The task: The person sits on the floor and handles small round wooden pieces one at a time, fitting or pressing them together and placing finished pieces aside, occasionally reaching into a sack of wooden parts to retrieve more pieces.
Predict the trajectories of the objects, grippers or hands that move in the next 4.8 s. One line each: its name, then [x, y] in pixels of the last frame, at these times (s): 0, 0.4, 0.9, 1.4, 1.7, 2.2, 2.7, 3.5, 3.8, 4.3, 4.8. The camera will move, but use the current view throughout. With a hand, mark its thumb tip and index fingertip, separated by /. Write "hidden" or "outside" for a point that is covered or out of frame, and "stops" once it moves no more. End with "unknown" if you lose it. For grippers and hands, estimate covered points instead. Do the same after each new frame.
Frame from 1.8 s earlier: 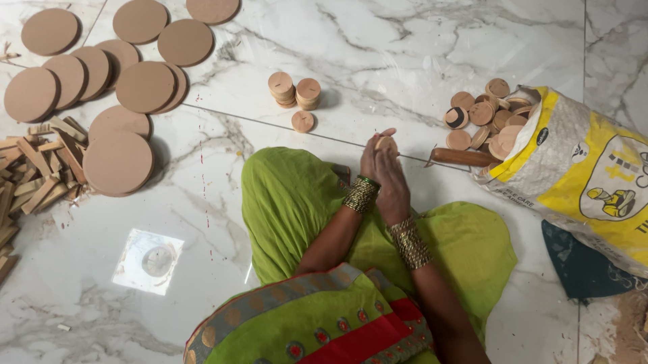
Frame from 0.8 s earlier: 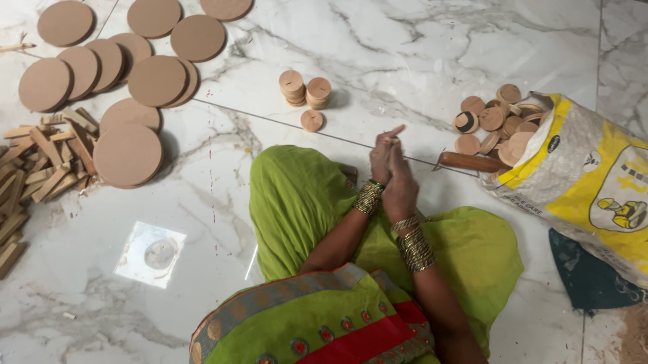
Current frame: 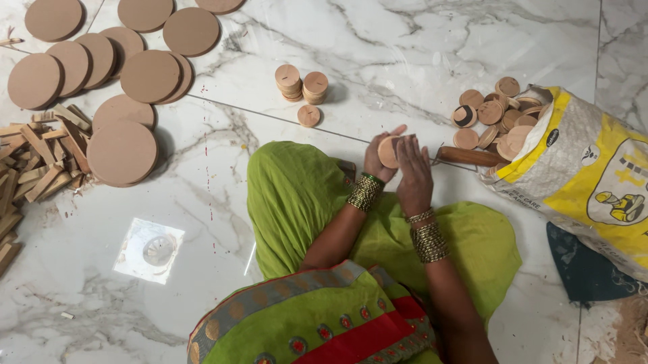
small wooden disc: [391, 152] [394, 156] [390, 154] [385, 141] [397, 148] [391, 143] [385, 144] [307, 117] [299, 110] stops
piece of brown sandpaper: hidden hidden hidden [399, 157] [417, 161] hidden hidden [410, 166] [408, 166] [479, 157] [495, 168]
left hand: [382, 129]/[403, 121] [389, 134]/[410, 128] [385, 131]/[408, 123] [367, 120]/[388, 114] [386, 124]/[403, 124] [380, 126]/[403, 129] [375, 130]/[381, 133] [308, 113]/[294, 127] [303, 107]/[289, 125] [398, 128]/[385, 106] [507, 125]/[515, 107]
right hand: [406, 168]/[398, 144] [409, 170]/[399, 143] [408, 175]/[399, 149] [413, 180]/[408, 150] [424, 180]/[424, 150] [391, 181]/[385, 159] [402, 175]/[393, 153] [420, 178]/[413, 162] [416, 177]/[411, 162] [487, 163]/[479, 151] [504, 167]/[501, 158]

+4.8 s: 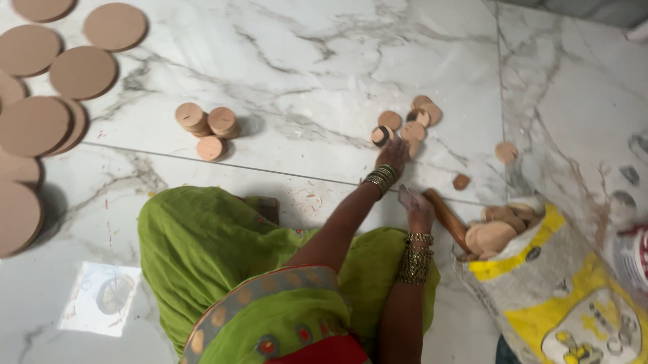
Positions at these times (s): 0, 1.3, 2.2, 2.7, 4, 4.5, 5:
small wooden disc: hidden hidden [307, 191] [303, 187] hidden [329, 212] [331, 205]
piece of brown sandpaper: [404, 194] [331, 207] [296, 208] hidden hidden [301, 200] [308, 201]
left hand: [408, 151]/[413, 133] [310, 194]/[318, 189] [284, 170]/[304, 168] [287, 177]/[301, 187] [315, 187]/[313, 191] [310, 190]/[315, 192] [296, 192]/[303, 188]
right hand: [412, 193]/[409, 183] [330, 204]/[322, 194] [295, 218]/[295, 201] [299, 228]/[283, 209] [282, 213]/[290, 189] [291, 197]/[291, 196] [303, 187]/[302, 205]

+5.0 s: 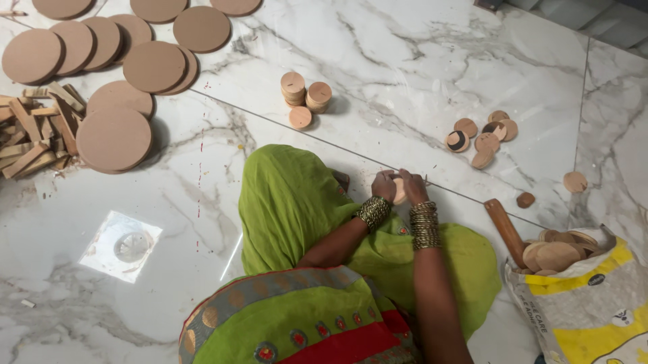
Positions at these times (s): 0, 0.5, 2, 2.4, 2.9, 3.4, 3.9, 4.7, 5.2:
small wooden disc: [399, 190] [394, 189] [388, 184] [395, 187] [403, 190] [400, 181] [399, 186] [394, 176] [394, 172]
piece of brown sandpaper: [396, 176] [392, 176] [389, 173] [401, 173] [406, 176] [399, 163] [398, 163] [401, 164] [406, 174]
left hand: [388, 164]/[392, 163] [386, 170]/[390, 162] [375, 155]/[395, 166] [395, 162]/[405, 177] [398, 167]/[402, 179] [398, 154]/[406, 163] [407, 161]/[412, 173] [378, 152]/[396, 164] [390, 153]/[402, 169]
right hand: [395, 161]/[388, 179] [401, 168]/[395, 170] [394, 174]/[394, 169] [399, 173]/[399, 167] [407, 170]/[406, 165] [405, 150]/[395, 156] [401, 153]/[393, 162] [411, 154]/[406, 150] [418, 168]/[406, 160]

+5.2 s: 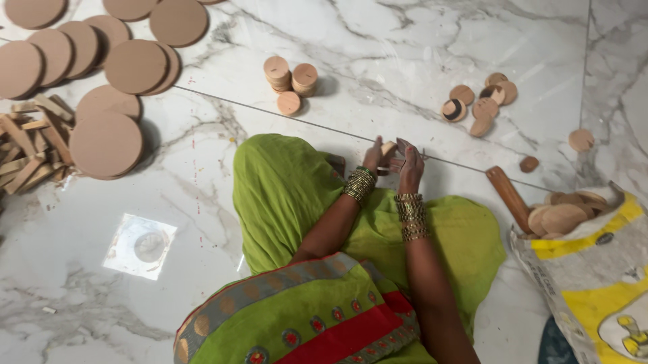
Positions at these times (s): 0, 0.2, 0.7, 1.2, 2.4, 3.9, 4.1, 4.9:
small wooden disc: [388, 150] [388, 150] [388, 149] [388, 149] hidden [365, 144] [367, 141] [374, 153]
left hand: [383, 131]/[397, 146] [380, 121]/[393, 140] [372, 131]/[385, 141] [378, 125]/[397, 132] [367, 130]/[378, 135] [389, 136]/[374, 130] [363, 118]/[378, 132] [370, 119]/[379, 134]
right hand: [411, 143]/[399, 136] [385, 149]/[384, 141] [381, 149]/[383, 138] [402, 141]/[398, 131] [372, 161]/[366, 136] [375, 170]/[366, 147] [380, 160]/[371, 138] [377, 159]/[375, 131]

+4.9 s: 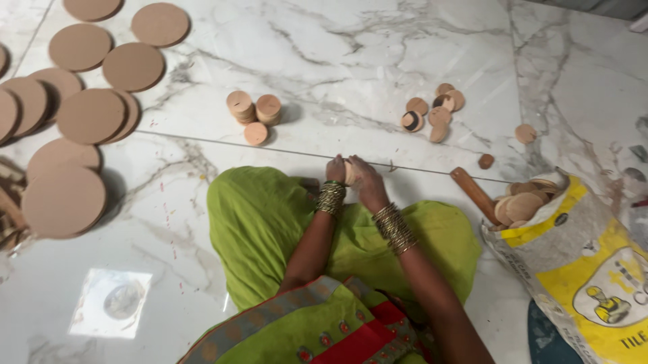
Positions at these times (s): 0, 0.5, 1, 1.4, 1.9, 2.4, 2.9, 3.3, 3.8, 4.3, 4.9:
small wooden disc: [350, 173] hidden hidden hidden [353, 170] [358, 175] [354, 171] [344, 169] [346, 169] [346, 166] [342, 157]
piece of brown sandpaper: hidden hidden hidden hidden hidden [356, 160] [365, 157] [351, 171] [352, 166] [354, 161] [369, 164]
left hand: [341, 141]/[351, 154] [356, 148]/[365, 167] [361, 163]/[356, 166] [355, 147]/[368, 147] [354, 151]/[351, 160] [344, 151]/[348, 166] [325, 148]/[351, 156] [330, 144]/[348, 158] [334, 140]/[345, 156] [333, 139]/[348, 153] [313, 132]/[353, 129]
right hand: [354, 178]/[348, 153] [350, 156]/[350, 159] [342, 169]/[348, 161] [346, 162]/[354, 155] [351, 154]/[351, 151] [357, 149]/[354, 154] [362, 156]/[364, 147] [348, 179]/[347, 156] [351, 173]/[344, 155] [356, 161]/[349, 144] [351, 176]/[338, 160]

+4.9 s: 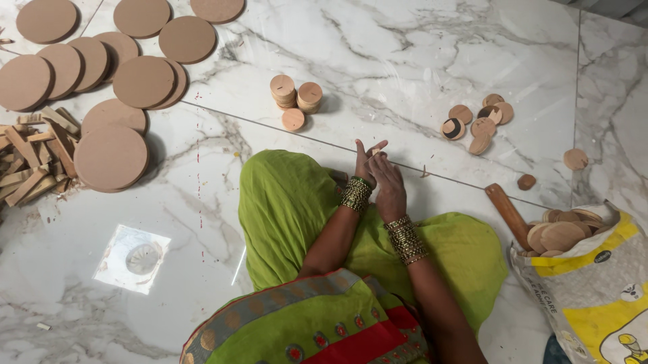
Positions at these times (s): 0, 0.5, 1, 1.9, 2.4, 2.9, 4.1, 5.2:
small wooden disc: [377, 154] [385, 151] [295, 116] stops
small wooden disc with dark patch: [452, 127] [452, 127] [452, 127] [452, 127] [452, 127] [455, 119] [386, 170] [385, 169]
piece of brown sandpaper: [404, 165] [416, 169] [429, 171] [455, 169] [492, 171] [483, 166] hidden hidden
left hand: [352, 124]/[393, 127] [402, 137]/[390, 127] [306, 113]/[272, 113] [306, 115]/[279, 99] [369, 120]/[343, 109] [461, 136]/[482, 112] [400, 155]/[388, 152] [374, 139]/[386, 145]
right hand: [383, 175]/[373, 156] [416, 159]/[416, 150] [429, 165]/[428, 155] [459, 165]/[458, 156] [493, 174]/[495, 159] [484, 168]/[486, 151] [399, 173]/[395, 147] [397, 170]/[387, 144]

